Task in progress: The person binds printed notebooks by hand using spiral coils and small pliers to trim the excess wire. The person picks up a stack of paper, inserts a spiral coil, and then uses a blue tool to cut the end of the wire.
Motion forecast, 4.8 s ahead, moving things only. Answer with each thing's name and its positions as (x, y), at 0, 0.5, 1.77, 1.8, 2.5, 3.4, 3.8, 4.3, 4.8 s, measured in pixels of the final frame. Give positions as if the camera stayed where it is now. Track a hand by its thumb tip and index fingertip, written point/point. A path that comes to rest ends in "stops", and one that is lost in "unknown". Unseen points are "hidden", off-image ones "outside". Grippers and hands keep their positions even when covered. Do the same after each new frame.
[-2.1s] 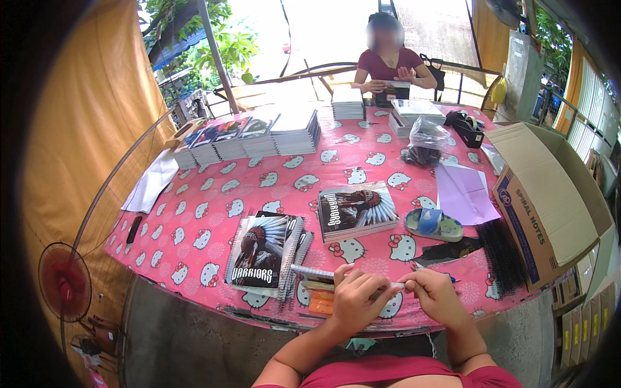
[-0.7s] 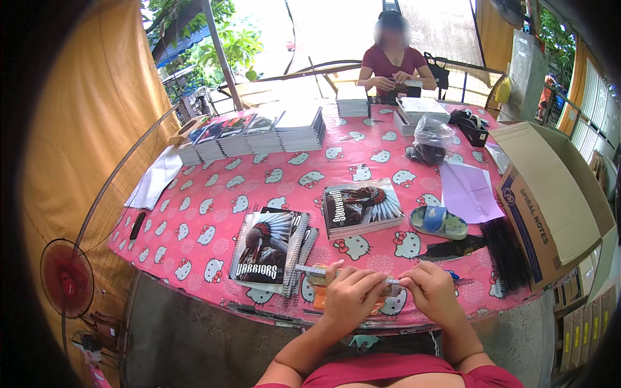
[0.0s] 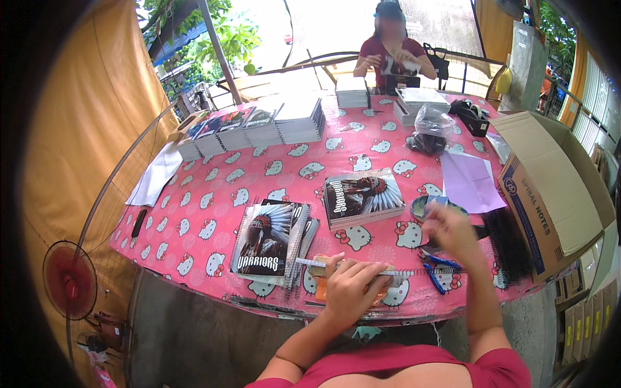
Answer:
blue and green slipper: (437, 209) (467, 219) (377, 237) (367, 235) (348, 230) (436, 203) stops
blue-handled pliers: (436, 268) (436, 268) (436, 268) (436, 268) (436, 268) (431, 269) (394, 302) (401, 287) (440, 271)
Warriors notebook: (349, 272) (354, 268) (360, 267) (359, 267) (356, 264) (322, 240) (335, 260) (333, 252) (228, 245)
black spiral coil: (432, 273) (432, 273) (399, 266) (396, 266) (377, 259) (369, 241) (375, 266) (358, 246) (246, 249)
left hand: (385, 278)/(383, 266) (388, 276)/(376, 265) (347, 266)/(329, 252) (346, 265)/(328, 251) (319, 259)/(305, 239) (343, 302)/(345, 295) (365, 290)/(360, 285) (339, 268)/(329, 266) (218, 181)/(214, 189)
right hand: (424, 234)/(430, 222) (438, 233)/(434, 211) (388, 247)/(377, 228) (387, 245)/(376, 225) (362, 243)/(357, 224) (429, 280)/(438, 260) (394, 312)/(394, 286) (407, 290)/(403, 278) (413, 232)/(420, 226)

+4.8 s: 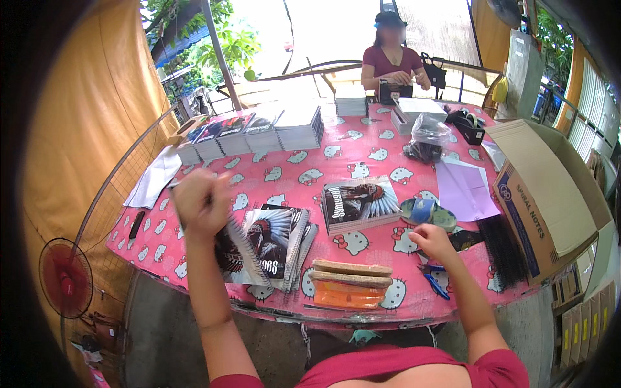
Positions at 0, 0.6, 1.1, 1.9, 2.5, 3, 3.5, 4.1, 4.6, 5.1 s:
Warriors notebook: (228, 247) (266, 239) (261, 242) stops
Warriors notebook: (360, 202) (360, 201) (376, 217) (356, 272) (358, 272) (352, 273) (353, 268) (351, 268) stops
black spiral coil: (246, 252) (292, 244) stops
black spiral coil: hidden hidden hidden hidden hidden (495, 236) (440, 277) (438, 278) (438, 275) (430, 279)
left hand: (220, 185)/(215, 192) (293, 242)/(275, 222) (315, 248)/(296, 226) (331, 274)/(299, 250) (370, 279)/(348, 247) (390, 286)/(387, 263) (391, 279)/(388, 268) (391, 278)/(388, 265) (389, 277)/(386, 264) (390, 281)/(385, 271)
right hand: (408, 238)/(414, 232) (385, 196)/(394, 199) (413, 235)/(419, 225) (375, 306)/(390, 277) (477, 237)/(486, 233) (483, 223)/(488, 221) (414, 274)/(414, 263) (412, 275)/(415, 266) (408, 277)/(410, 265) (407, 261)/(408, 254)

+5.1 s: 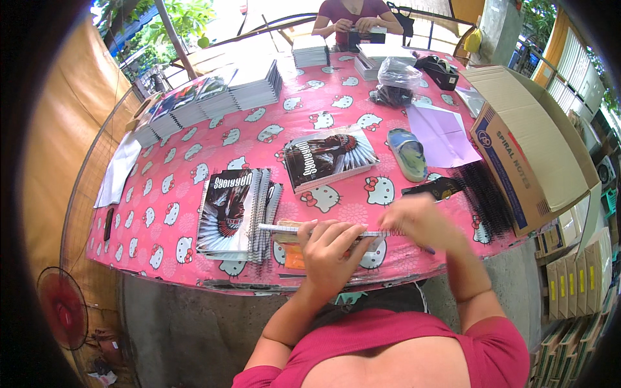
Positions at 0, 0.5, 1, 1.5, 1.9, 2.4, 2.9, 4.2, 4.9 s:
blue and green slipper: (408, 154) (415, 143) (403, 185) (389, 181) (337, 192) (305, 186) (403, 154) (412, 163) (412, 163)
blue-handled pliers: (425, 246) (425, 246) (425, 246) (425, 246) (425, 246) (425, 246) (425, 246) (372, 271) (403, 220)
Warriors notebook: (322, 234) (323, 233) (325, 231) (325, 232) (333, 228) (331, 228) (333, 233) (306, 224) (218, 214)
black spiral coil: (412, 234) (414, 238) (414, 238) (389, 230) (366, 225) (344, 224) (334, 228) (345, 223) (247, 217)
left hand: (368, 239)/(361, 228) (363, 240)/(346, 227) (361, 242)/(346, 229) (327, 234)/(308, 224) (312, 227)/(287, 213) (281, 226)/(266, 207) (283, 223)/(274, 216) (335, 257)/(332, 251) (185, 234)/(182, 242)
right hand: (386, 214)/(386, 207) (424, 167)/(424, 147) (395, 213)/(392, 191) (385, 202)/(371, 178) (358, 200)/(343, 180) (327, 197)/(314, 178) (422, 168)/(422, 147) (369, 282)/(367, 253) (393, 221)/(401, 198)

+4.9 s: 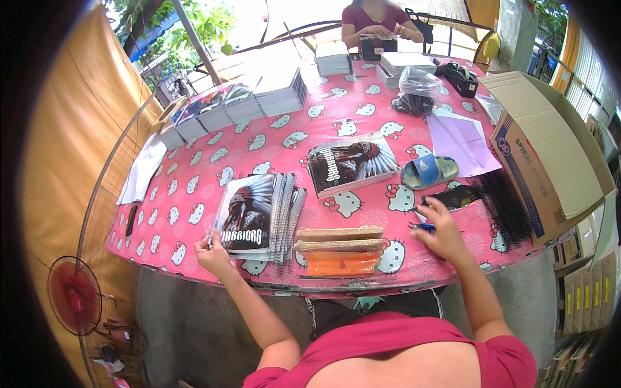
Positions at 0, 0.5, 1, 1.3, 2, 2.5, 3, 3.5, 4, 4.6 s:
blue-handled pliers: (423, 225) (435, 234) stops
Warriors notebook: (353, 163) (353, 156) (364, 226) (339, 236) (343, 231) (345, 231) (345, 230) (344, 232) (341, 232) (338, 238)
black spiral coil: hidden hidden hidden hidden (497, 193) (436, 238) (436, 240) (444, 241) (429, 243) (426, 241)
left hand: (211, 231)/(208, 239) (224, 224)/(206, 218) (316, 231)/(307, 211) (314, 242)/(280, 217) (387, 240)/(380, 205) (396, 237)/(390, 228) (392, 237)/(388, 231) (384, 236)/(382, 229) (384, 235)/(383, 229) (378, 242)/(369, 230)
right hand: (415, 228)/(423, 204) (392, 151)/(400, 141) (395, 241)/(394, 241) (381, 261)/(391, 227) (479, 186)/(483, 180) (407, 228)/(407, 213) (404, 233)/(402, 228) (399, 235)/(405, 224) (395, 235)/(401, 221) (425, 190)/(437, 151)

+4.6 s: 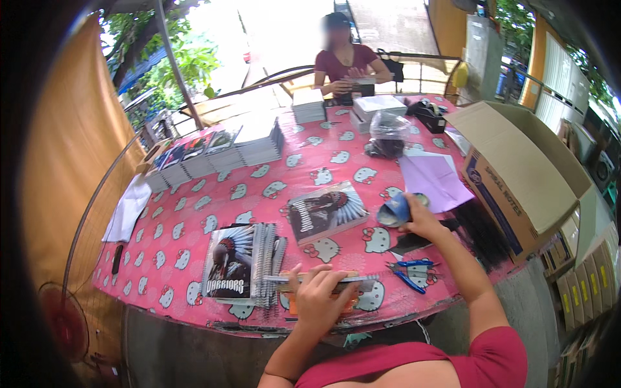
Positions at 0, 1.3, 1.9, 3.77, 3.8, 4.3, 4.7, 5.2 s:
blue and green slipper: (400, 210) (350, 245) (344, 227) (387, 224) (387, 224) (387, 224) (412, 199) (408, 216)
blue-handled pliers: (407, 272) (407, 272) hidden (357, 315) (359, 312) (422, 268) stops
Warriors notebook: (320, 282) (325, 277) (322, 276) (297, 272) (296, 271) (193, 275) (239, 255) (236, 254)
black spiral coil: (403, 278) (376, 273) (336, 271) (324, 274) (323, 274) (198, 271) (265, 258) (263, 257)
left hand: (357, 283)/(349, 273) (325, 278)/(311, 268) (295, 275)/(278, 262) (323, 295)/(316, 296) (318, 292)/(310, 293) (140, 228)/(139, 220) (257, 258)/(244, 234) (334, 292)/(341, 260)
right hand: (402, 230)/(410, 192) (363, 249)/(356, 230) (336, 256)/(329, 239) (368, 304)/(359, 311) (369, 303)/(361, 305) (410, 246)/(422, 220) (417, 217)/(428, 205) (357, 201)/(369, 194)

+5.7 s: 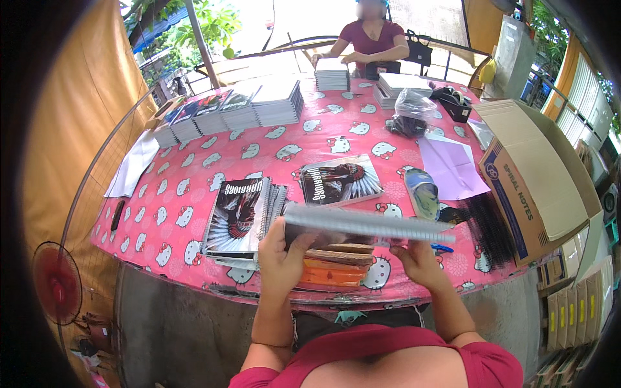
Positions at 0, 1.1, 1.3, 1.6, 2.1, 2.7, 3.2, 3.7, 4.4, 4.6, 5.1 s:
blue and green slipper: (422, 192) (422, 192) (422, 192) (422, 192) (422, 192) (422, 192) (439, 202) (423, 207) (378, 198) (344, 197) (324, 203)
Warriors notebook: (364, 227) (336, 244) (334, 245) (336, 244) (332, 245) (329, 249) (334, 246) (336, 246) (332, 244) (335, 244) (335, 241)
black spiral coil: hidden (480, 216) (431, 243) (428, 250) (419, 249) (417, 251) (426, 251) (418, 247) (374, 242) (362, 240) (344, 237)
left hand: (312, 235)/(305, 217) (375, 251)/(369, 220) (375, 252)/(370, 237) (376, 251)/(371, 243) (374, 252)/(370, 242) (370, 255)/(368, 245) (369, 255)/(359, 242) (358, 251)/(345, 236) (325, 243)/(303, 227) (310, 241)/(291, 223) (289, 240)/(280, 222)
right hand: (391, 246)/(391, 229) (464, 207)/(461, 201) (406, 245)/(403, 234) (397, 251)/(394, 240) (385, 254)/(390, 238) (388, 236)/(392, 226) (410, 211)/(411, 197) (396, 227)/(386, 206) (371, 221)/(357, 199) (359, 219)/(347, 197) (340, 221)/(330, 201)

